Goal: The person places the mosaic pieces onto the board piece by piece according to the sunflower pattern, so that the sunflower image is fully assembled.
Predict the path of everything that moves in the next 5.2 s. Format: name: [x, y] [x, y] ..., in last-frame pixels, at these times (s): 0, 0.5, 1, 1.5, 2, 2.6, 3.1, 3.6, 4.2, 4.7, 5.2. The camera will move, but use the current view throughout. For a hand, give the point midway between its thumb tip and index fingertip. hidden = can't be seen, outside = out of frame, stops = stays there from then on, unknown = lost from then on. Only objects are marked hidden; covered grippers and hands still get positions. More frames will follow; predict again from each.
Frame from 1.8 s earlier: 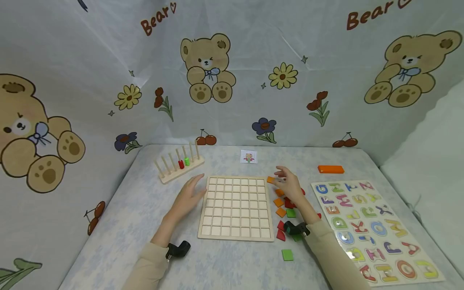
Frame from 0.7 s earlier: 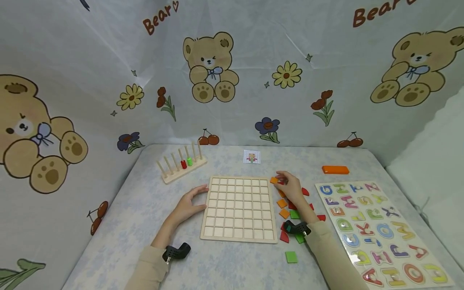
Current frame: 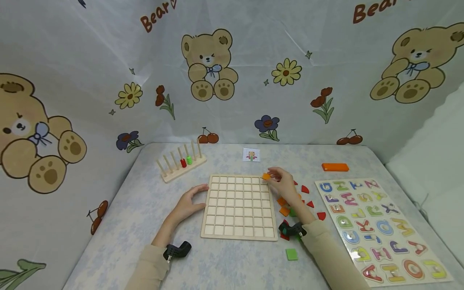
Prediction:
orange square tile: [266, 176] [249, 181] [239, 183] [239, 186] stops
red triangle tile: hidden [281, 182] [281, 182] [281, 182] [281, 182] [281, 182] [281, 182] [281, 181] [274, 179] [258, 179] [248, 185]
right hand: [270, 175] [252, 180] [242, 182] [243, 184] [242, 184] [259, 177] [284, 177] [285, 179] [279, 176] [263, 176] [250, 182]

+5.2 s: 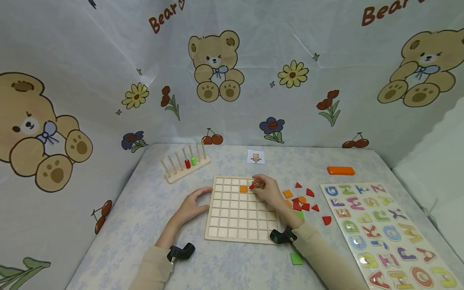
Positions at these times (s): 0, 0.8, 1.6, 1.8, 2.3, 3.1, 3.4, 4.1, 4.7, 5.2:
red triangle tile: [298, 185] [298, 185] [298, 185] [298, 185] [298, 185] [299, 184] [291, 182] [251, 182] [235, 187] [236, 188]
right hand: [255, 184] [254, 186] [276, 179] [286, 178] [301, 180] [299, 182] [292, 181] [252, 180] [237, 185] [237, 185]

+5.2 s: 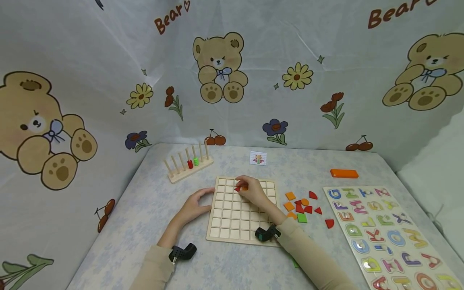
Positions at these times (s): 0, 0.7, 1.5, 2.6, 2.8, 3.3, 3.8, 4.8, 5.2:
orange square tile: [290, 196] [290, 196] [290, 196] [282, 191] [273, 190] [247, 193] [238, 197] stops
right hand: [239, 186] [268, 185] [294, 191] [285, 189] [275, 187] [249, 190] [240, 195] [254, 192] [278, 193]

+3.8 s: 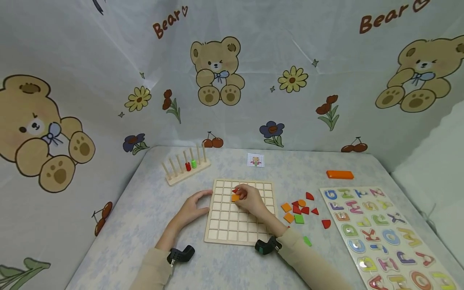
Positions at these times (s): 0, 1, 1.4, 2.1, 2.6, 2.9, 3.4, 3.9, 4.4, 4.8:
orange round tile: [302, 203] [302, 203] [302, 203] [302, 203] [302, 203] [302, 203] [302, 201] [285, 196] [259, 194] [246, 197]
right hand: [237, 197] [251, 194] [275, 193] [306, 199] [306, 201] [306, 201] [305, 199] [288, 194] [260, 192] [247, 196]

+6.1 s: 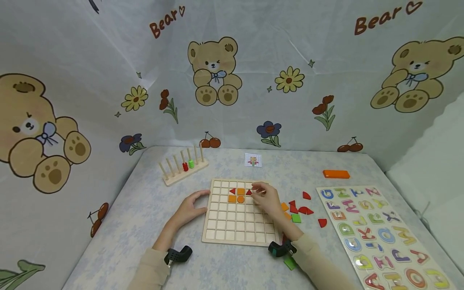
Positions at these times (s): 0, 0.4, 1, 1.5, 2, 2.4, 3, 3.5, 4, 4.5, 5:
orange square tile: [284, 207] [284, 207] [284, 207] [283, 207] [278, 202] [263, 198] [251, 199] stops
right hand: [255, 191] [274, 193] [284, 202] [283, 203] [279, 200] [264, 196] [252, 198] [251, 197] [263, 192] [284, 202] [287, 213]

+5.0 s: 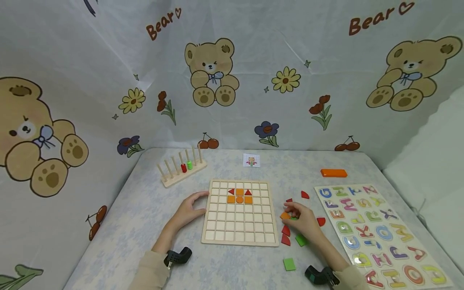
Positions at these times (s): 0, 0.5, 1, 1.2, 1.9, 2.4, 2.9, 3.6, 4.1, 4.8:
orange square tile: [285, 216] [284, 215] [278, 208] [267, 204] [241, 208] stops
right hand: [285, 213] [286, 212] [278, 206] [268, 203] [241, 207] [241, 205] [242, 204] [288, 196] [293, 197] [293, 198]

